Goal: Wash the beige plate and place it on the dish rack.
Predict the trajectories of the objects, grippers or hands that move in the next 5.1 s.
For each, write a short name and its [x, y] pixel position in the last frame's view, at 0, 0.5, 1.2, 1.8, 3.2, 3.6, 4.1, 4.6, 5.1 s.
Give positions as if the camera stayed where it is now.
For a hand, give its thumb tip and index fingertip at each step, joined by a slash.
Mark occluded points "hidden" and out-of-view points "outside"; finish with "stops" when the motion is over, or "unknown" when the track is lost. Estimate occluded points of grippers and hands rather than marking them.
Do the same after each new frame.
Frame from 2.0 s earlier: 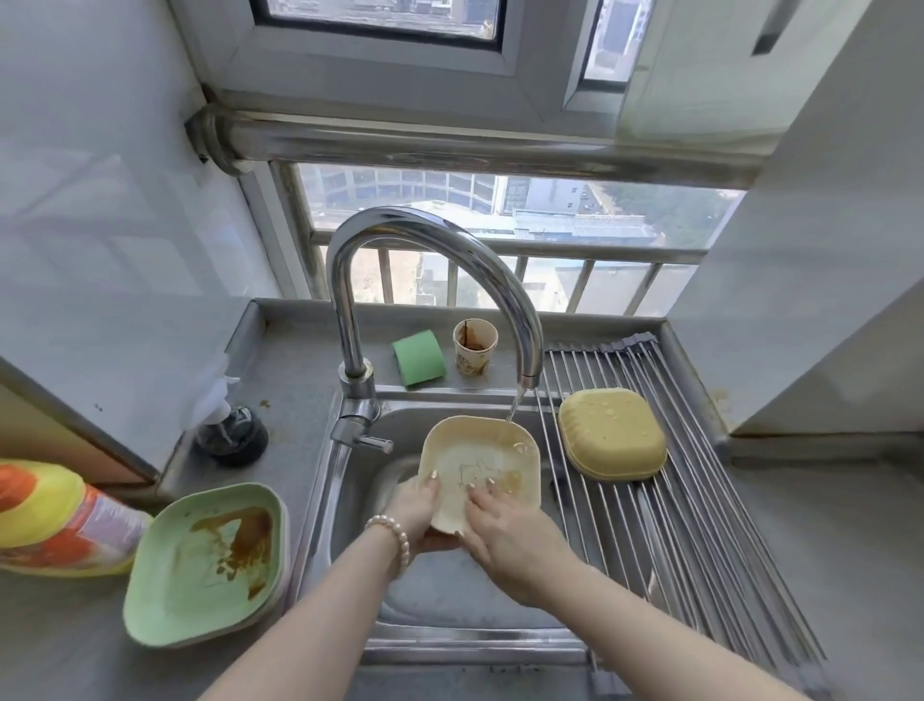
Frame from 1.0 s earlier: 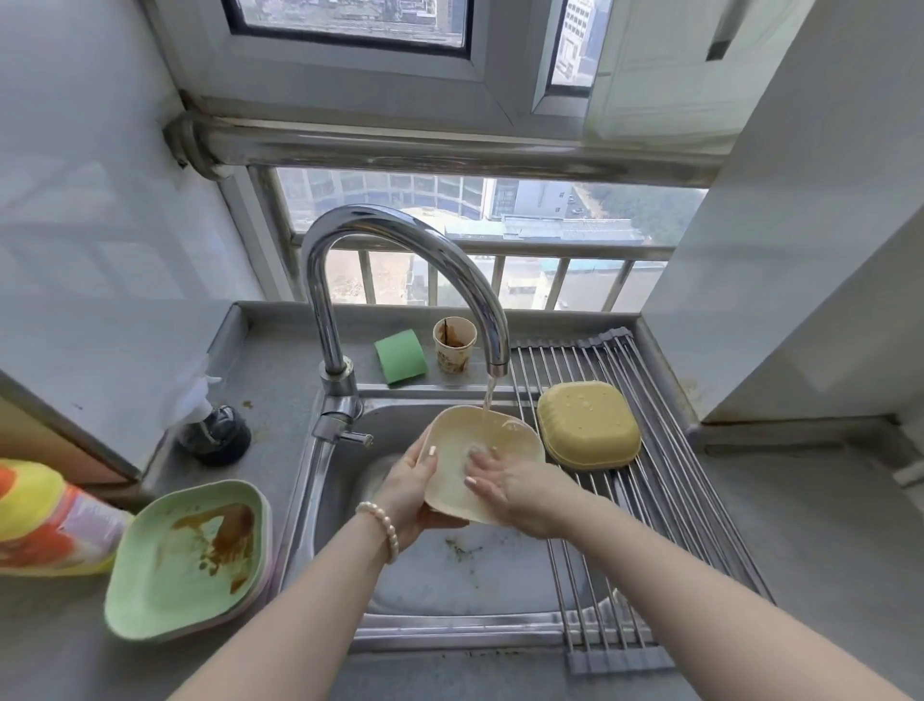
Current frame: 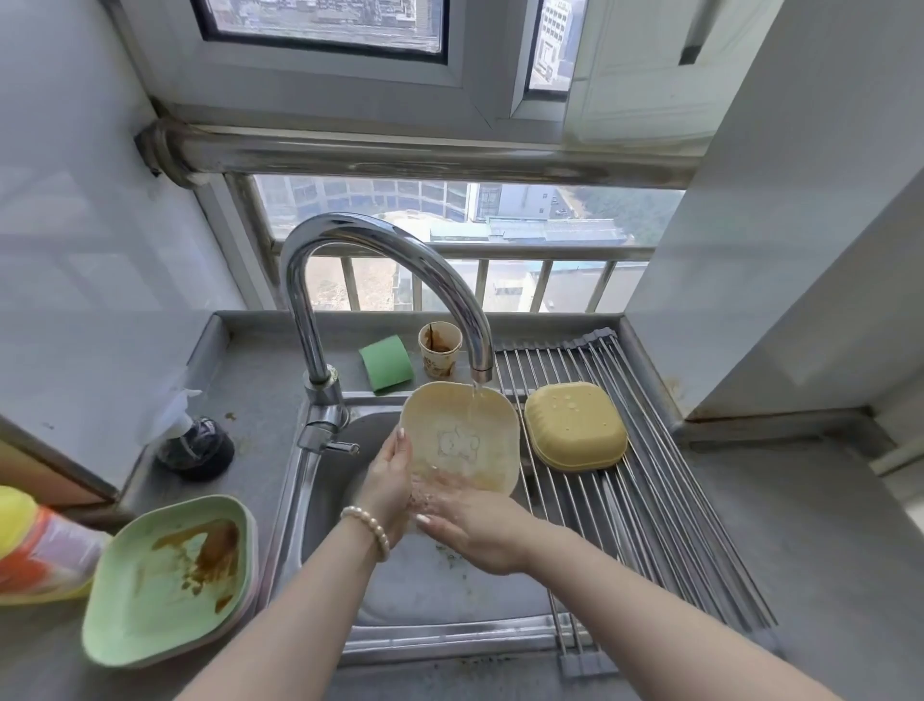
beige square plate: [459, 445] [444, 468] [459, 435] [445, 440] [465, 478] [461, 477] [457, 482] [467, 475] [477, 462]
left hand: [408, 427]/[424, 425] [396, 475]/[413, 465] [423, 377]/[426, 423] [388, 394]/[413, 415] [463, 410]/[450, 404] [455, 388]/[434, 411] [428, 398]/[429, 431] [478, 393]/[455, 411] [441, 393]/[445, 434]
right hand: [416, 514]/[402, 476] [448, 518]/[471, 494] [515, 370]/[496, 382] [440, 411]/[460, 374] [485, 403]/[479, 413] [475, 396]/[466, 415] [475, 393]/[479, 405] [494, 397]/[486, 403] [514, 394]/[508, 400]

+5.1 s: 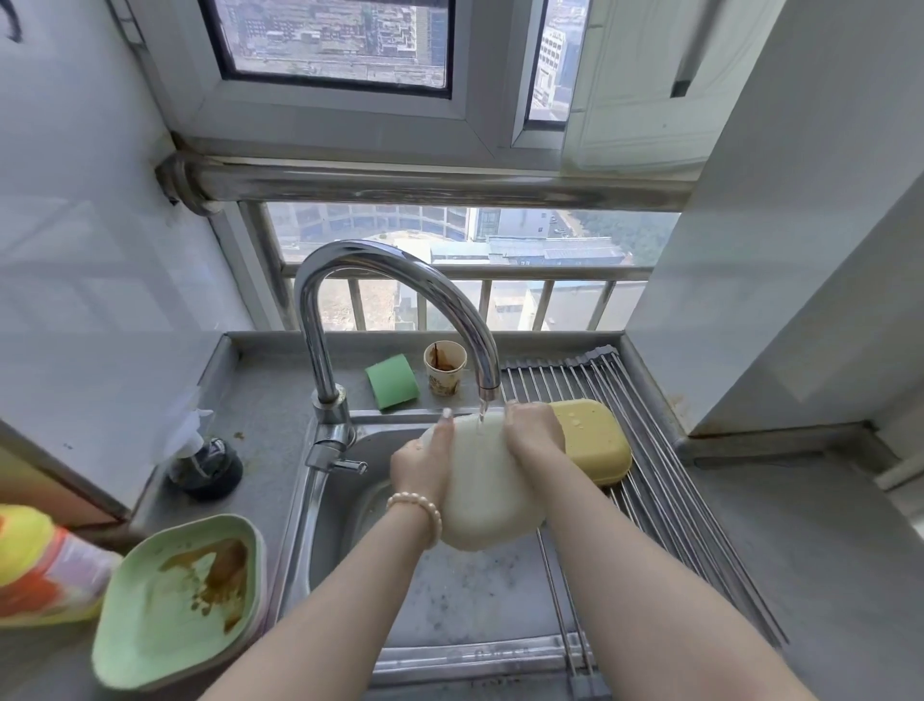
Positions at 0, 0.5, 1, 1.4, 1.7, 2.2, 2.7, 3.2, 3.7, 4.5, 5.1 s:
beige square plate: [484, 480] [446, 452] [447, 457] [478, 457] [485, 457] [478, 467] [458, 487] [450, 490] [477, 477] [450, 460] [477, 446]
left hand: [448, 411]/[452, 451] [379, 418]/[400, 436] [377, 413]/[391, 435] [504, 427]/[441, 398] [465, 392]/[442, 427] [488, 419]/[437, 402] [467, 401]/[439, 435] [416, 413]/[415, 440] [429, 412]/[431, 451] [386, 439]/[404, 473] [479, 426]/[415, 401]
right hand: [520, 412]/[513, 417] [444, 421]/[482, 400] [491, 434]/[475, 441] [529, 432]/[523, 441] [545, 435]/[525, 447] [539, 435]/[522, 451] [495, 434]/[489, 449] [443, 404]/[472, 418] [435, 417]/[471, 414] [461, 422]/[499, 415] [535, 412]/[521, 442]

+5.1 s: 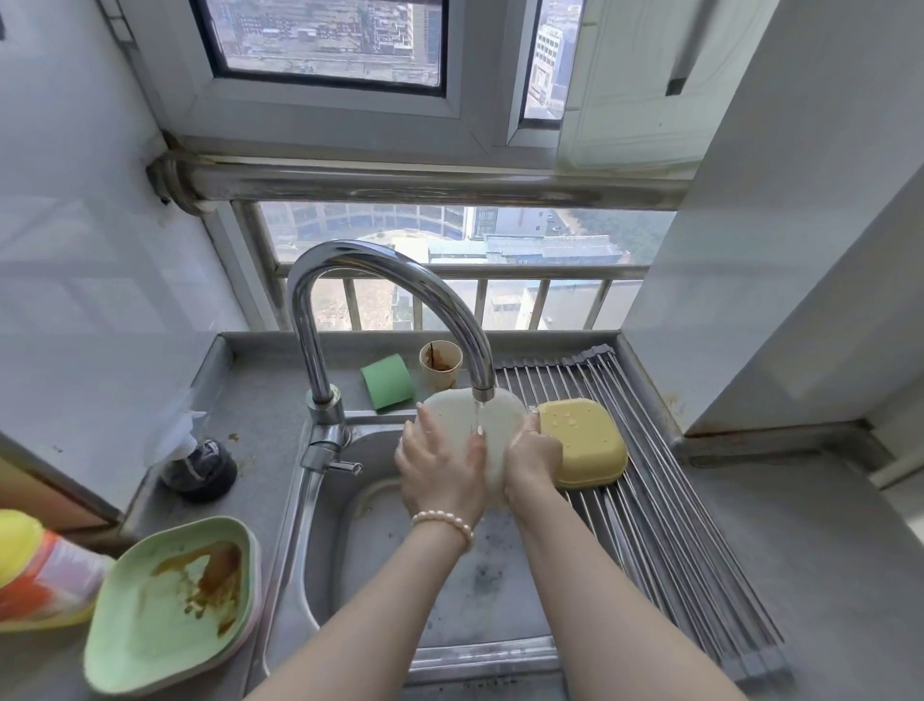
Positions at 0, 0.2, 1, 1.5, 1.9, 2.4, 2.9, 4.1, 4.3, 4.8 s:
beige square plate: [472, 447] [480, 441] [465, 474] [446, 452] [465, 476] [464, 483] [458, 496] [464, 466] [457, 466] [466, 473]
left hand: [474, 427]/[410, 402] [481, 404]/[426, 402] [395, 424]/[409, 430] [397, 437]/[406, 437] [416, 416]/[404, 441] [443, 411]/[437, 441] [431, 421]/[433, 437] [420, 448]/[434, 463] [423, 453]/[454, 488] [425, 429]/[433, 462]
right hand: [531, 412]/[517, 442] [541, 401]/[519, 429] [511, 415]/[510, 431] [463, 423]/[505, 411] [520, 426]/[514, 441] [488, 411]/[500, 437] [465, 418]/[471, 439] [470, 433]/[477, 440] [464, 484]/[469, 451] [472, 539]/[463, 486]

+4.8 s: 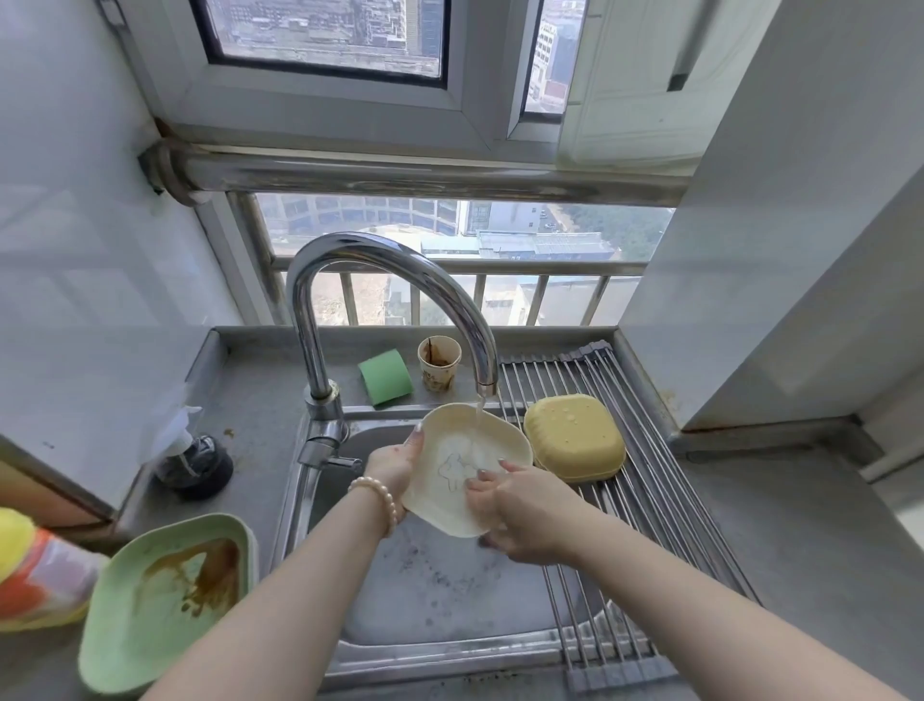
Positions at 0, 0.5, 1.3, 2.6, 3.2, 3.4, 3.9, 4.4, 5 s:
beige square plate: [466, 468] [479, 436] [448, 434] [433, 439] [427, 431] [430, 439] [436, 435] [444, 447] [439, 432]
left hand: [425, 425]/[432, 457] [417, 417]/[446, 404] [398, 402]/[420, 436] [409, 472]/[420, 452] [411, 443]/[433, 438] [406, 452]/[423, 451] [437, 453]/[439, 440] [433, 461]/[445, 451] [411, 433]/[431, 431]
right hand: [474, 535]/[463, 481] [399, 433]/[430, 395] [427, 509]/[414, 494] [496, 500]/[472, 449] [423, 493]/[418, 492] [442, 499]/[449, 484] [430, 499]/[417, 495] [504, 512]/[488, 483] [505, 496]/[480, 472]

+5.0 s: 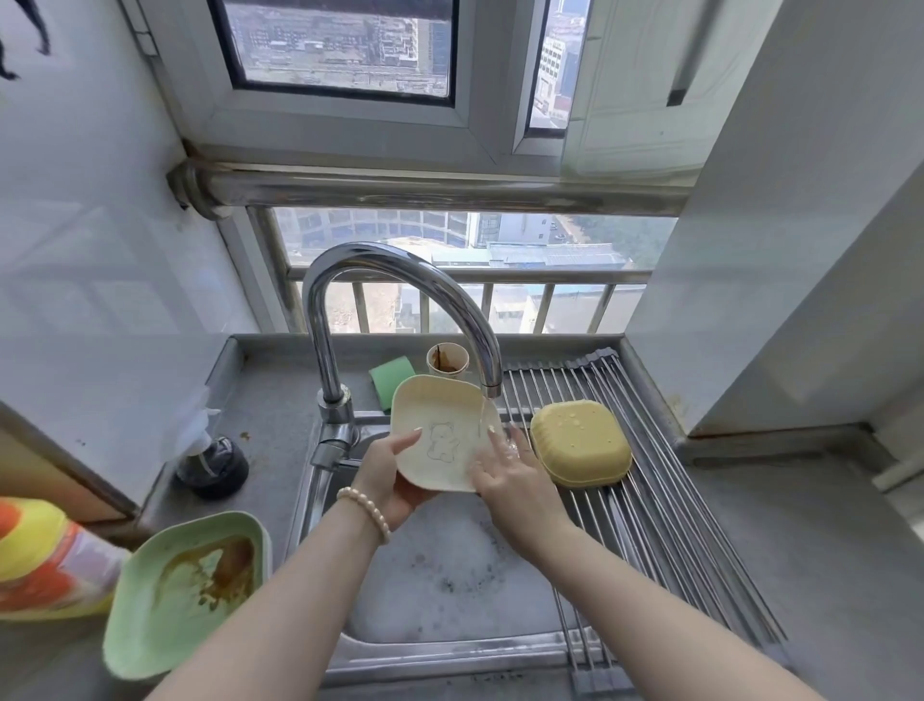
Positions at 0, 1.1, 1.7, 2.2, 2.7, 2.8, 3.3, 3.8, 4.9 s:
beige square plate: [446, 435] [471, 448] [454, 445] [457, 458] [477, 451] [471, 448] [449, 436] [441, 461] [449, 437]
left hand: [420, 435]/[439, 433] [431, 442]/[477, 436] [399, 411]/[454, 431] [395, 435]/[457, 449] [416, 434]/[469, 424] [410, 432]/[456, 422] [417, 418]/[446, 438] [417, 443]/[430, 456] [426, 446]/[415, 429]
right hand: [511, 498]/[486, 474] [431, 458]/[461, 410] [426, 495]/[437, 456] [440, 500]/[440, 477] [428, 451]/[460, 408] [424, 458]/[442, 414] [423, 492]/[399, 466] [496, 536]/[484, 498] [439, 493]/[434, 486]

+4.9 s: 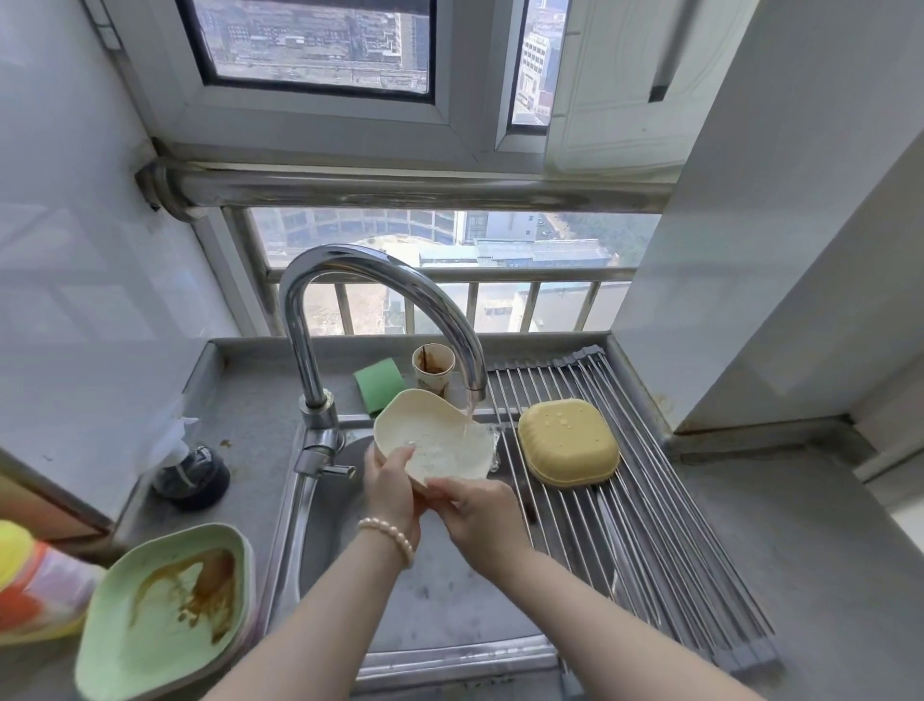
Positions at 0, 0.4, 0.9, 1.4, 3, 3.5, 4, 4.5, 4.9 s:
beige square plate: [435, 441] [447, 461] [474, 447] [455, 493] [471, 474] [479, 484] [455, 466] [450, 463] [442, 467]
left hand: [412, 451]/[400, 434] [407, 444]/[428, 456] [530, 426]/[489, 388] [484, 415]/[443, 423] [394, 427]/[407, 451] [436, 428]/[436, 451] [393, 478]/[401, 469] [424, 398]/[418, 442] [394, 418]/[396, 462]
right hand: [425, 499]/[420, 492] [459, 480]/[477, 478] [530, 408]/[502, 438] [488, 426]/[480, 455] [419, 425]/[443, 410] [490, 408]/[487, 417] [458, 396]/[482, 409] [462, 387]/[472, 405] [494, 412]/[490, 424]

